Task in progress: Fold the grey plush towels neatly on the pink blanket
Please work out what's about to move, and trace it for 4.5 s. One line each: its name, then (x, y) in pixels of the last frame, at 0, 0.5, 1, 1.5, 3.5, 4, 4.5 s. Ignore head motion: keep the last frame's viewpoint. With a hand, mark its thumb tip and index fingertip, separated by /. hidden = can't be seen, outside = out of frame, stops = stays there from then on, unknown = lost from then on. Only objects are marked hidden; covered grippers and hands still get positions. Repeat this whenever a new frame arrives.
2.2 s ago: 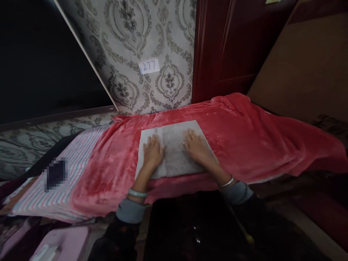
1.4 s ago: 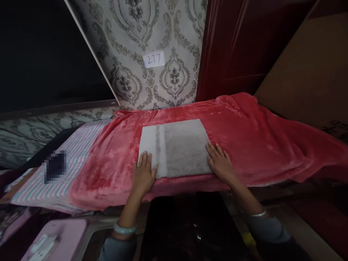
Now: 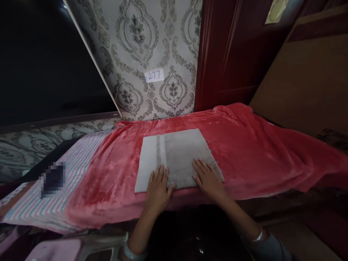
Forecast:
left hand: (172, 183)/(168, 169) (168, 144)/(166, 136) (165, 143)/(161, 138) (150, 147)/(146, 143) unknown
right hand: (195, 175)/(193, 164) (177, 140)/(176, 132) (178, 141)/(178, 135) (191, 139)/(193, 134) (203, 154)/(203, 156) (199, 144)/(198, 144) (188, 134)/(189, 126)

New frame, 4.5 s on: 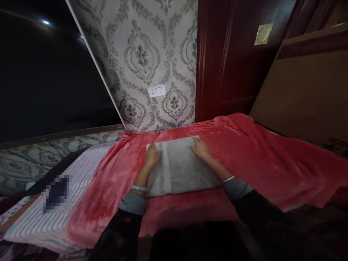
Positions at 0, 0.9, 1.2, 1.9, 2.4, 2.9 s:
left hand: (158, 149)/(156, 143) (163, 156)/(157, 151) (169, 148)/(168, 142) (162, 153)/(158, 148) (169, 170)/(165, 160) (159, 183)/(152, 172)
right hand: (190, 145)/(191, 137) (189, 152)/(191, 145) (177, 146)/(176, 140) (192, 147)/(193, 142) (182, 167)/(182, 156) (205, 173)/(204, 163)

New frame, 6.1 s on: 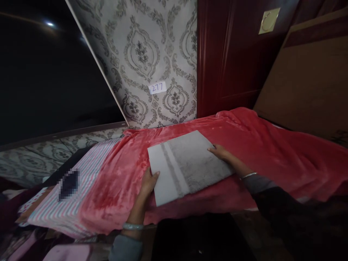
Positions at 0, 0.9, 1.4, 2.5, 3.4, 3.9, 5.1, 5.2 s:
left hand: (159, 172)/(155, 167) (173, 150)/(168, 145) (167, 154)/(159, 148) (154, 157)/(154, 157) (169, 154)/(164, 146) (170, 160)/(164, 151) (191, 172)/(187, 161) (190, 174)/(186, 163)

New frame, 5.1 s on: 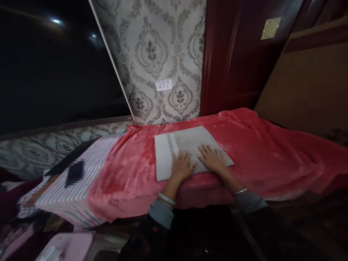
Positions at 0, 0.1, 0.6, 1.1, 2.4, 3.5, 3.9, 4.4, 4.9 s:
left hand: (195, 162)/(190, 153) (193, 164)/(189, 154) (181, 174)/(182, 166) (179, 149)/(177, 142) (192, 139)/(190, 133) (207, 138)/(205, 132) (206, 131)/(204, 127) (202, 126)/(198, 123) (176, 140)/(172, 135)
right hand: (198, 156)/(198, 147) (201, 155)/(201, 147) (202, 157)/(200, 151) (185, 171)/(179, 162) (190, 164)/(185, 154) (201, 159)/(200, 148) (202, 161)/(200, 148) (203, 159)/(200, 148) (200, 150)/(198, 146)

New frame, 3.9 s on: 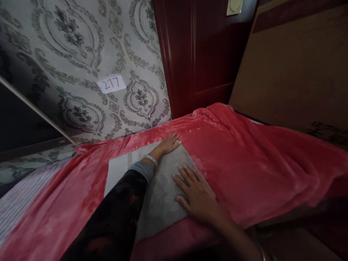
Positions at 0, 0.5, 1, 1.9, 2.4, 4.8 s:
grey plush towel with white stripes: (153, 186) (153, 186) (153, 186) (153, 186) (153, 186) (128, 212)
left hand: (181, 142)/(179, 136) (174, 138)/(171, 133) (140, 166)/(137, 158) (141, 166)/(138, 158) (136, 169)/(133, 162) (64, 220)/(74, 208)
right hand: (177, 197)/(172, 176) (177, 196)/(172, 176) (171, 181)/(171, 173) (178, 148)/(180, 148) (177, 153)/(180, 158) (180, 216)/(175, 204)

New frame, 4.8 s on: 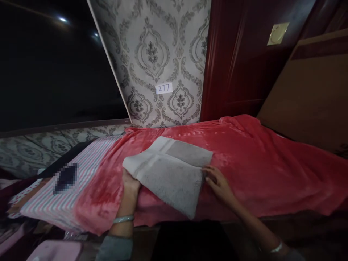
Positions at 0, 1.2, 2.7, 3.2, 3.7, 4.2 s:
left hand: (130, 164)/(136, 159) (140, 155)/(140, 154) (158, 153)/(156, 148) (158, 152)/(157, 147) (193, 166)/(195, 163) (202, 169)/(201, 169)
right hand: (206, 179)/(202, 173) (204, 164)/(205, 155) (185, 180)/(186, 166) (209, 189)/(208, 175) (216, 183)/(212, 175) (216, 184)/(211, 176)

